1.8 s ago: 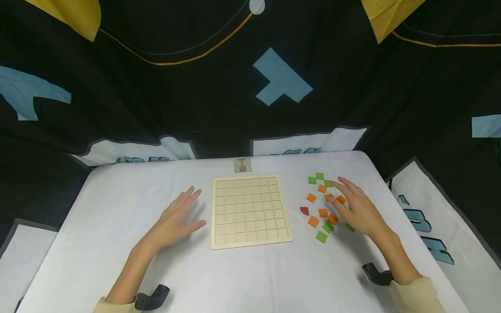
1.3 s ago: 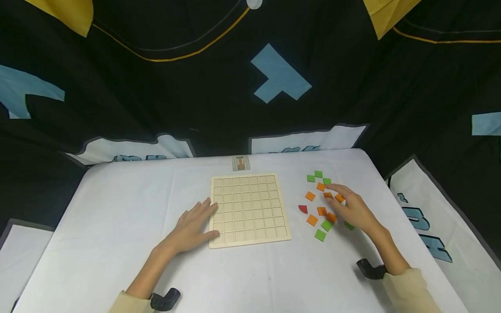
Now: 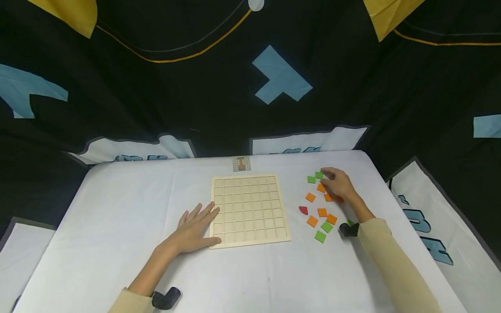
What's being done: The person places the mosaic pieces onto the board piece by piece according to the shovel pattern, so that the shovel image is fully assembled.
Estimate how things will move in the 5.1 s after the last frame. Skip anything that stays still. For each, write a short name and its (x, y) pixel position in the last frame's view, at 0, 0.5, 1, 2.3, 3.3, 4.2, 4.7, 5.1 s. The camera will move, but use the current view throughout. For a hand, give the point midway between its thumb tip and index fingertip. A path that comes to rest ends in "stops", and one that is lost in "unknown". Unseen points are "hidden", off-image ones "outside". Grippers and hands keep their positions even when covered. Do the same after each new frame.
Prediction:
green square tile: (319, 175) (319, 174) (298, 171) (257, 179) stops
right hand: (315, 174) (313, 174) (293, 172) (251, 179) (248, 180) (297, 177) (306, 180) (304, 178)

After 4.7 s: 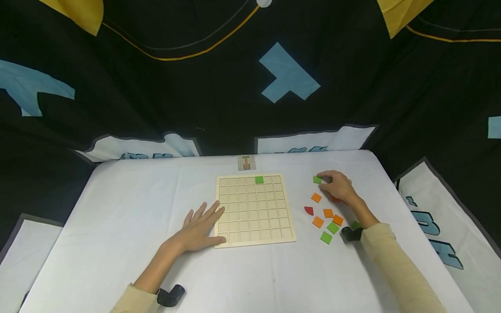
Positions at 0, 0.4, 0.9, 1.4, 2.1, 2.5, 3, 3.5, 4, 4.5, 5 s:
green square tile: (317, 180) (315, 179) (294, 175) (264, 176) (252, 179) stops
right hand: (312, 180) (310, 178) (288, 174) (259, 175) (248, 178) (245, 179) (245, 179) (248, 177) (271, 174) (306, 176) (331, 180)

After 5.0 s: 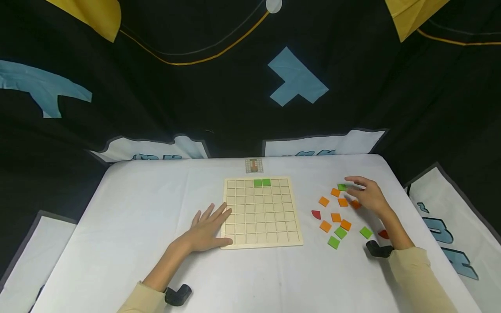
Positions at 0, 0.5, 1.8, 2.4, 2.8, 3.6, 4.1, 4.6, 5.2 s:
green square tile: (342, 187) (342, 187) (295, 172) (262, 176) (252, 178) (249, 182) stops
right hand: (339, 184) (340, 188) (289, 173) (255, 176) (246, 178) (242, 182) (248, 180) (242, 182) (249, 181)

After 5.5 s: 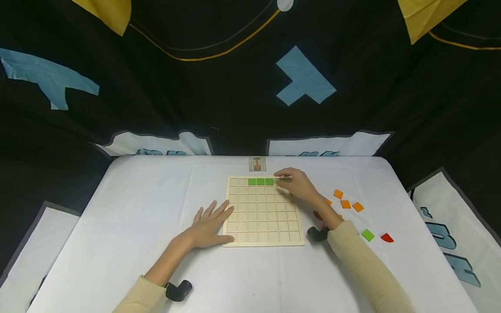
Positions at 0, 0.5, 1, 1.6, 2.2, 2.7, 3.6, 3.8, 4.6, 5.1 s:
orange square tile: (338, 194) (338, 194) (339, 193) (335, 191) (303, 178) (272, 182) (261, 189) stops
right hand: (270, 178) (315, 184) (332, 192) (328, 190) (295, 178) (264, 182) (254, 188) (254, 188) (255, 189) (277, 187)

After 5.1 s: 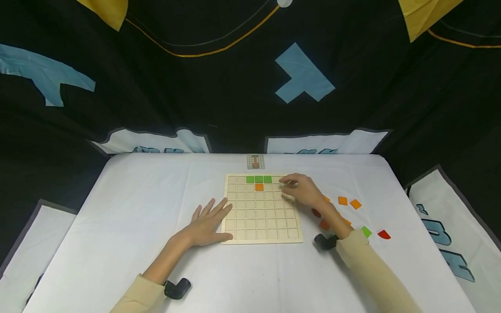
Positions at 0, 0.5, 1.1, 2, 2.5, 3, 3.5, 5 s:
orange square tile: (327, 199) (326, 200) (324, 200) (297, 191) (269, 190) (262, 195) stops
right hand: (275, 185) (309, 194) (318, 200) (289, 192) (263, 190) (258, 195) (256, 195) (298, 197)

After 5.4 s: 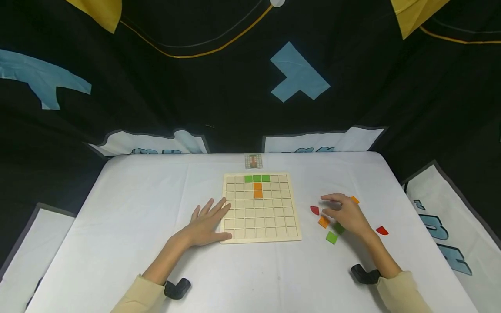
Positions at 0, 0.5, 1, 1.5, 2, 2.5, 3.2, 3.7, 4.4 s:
orange square tile: (334, 214) (334, 214) (333, 212) (322, 205) (292, 199) (267, 199) (260, 203) stops
right hand: (315, 204) (327, 211) (326, 211) (315, 205) (285, 199) (260, 199) (253, 202) stops

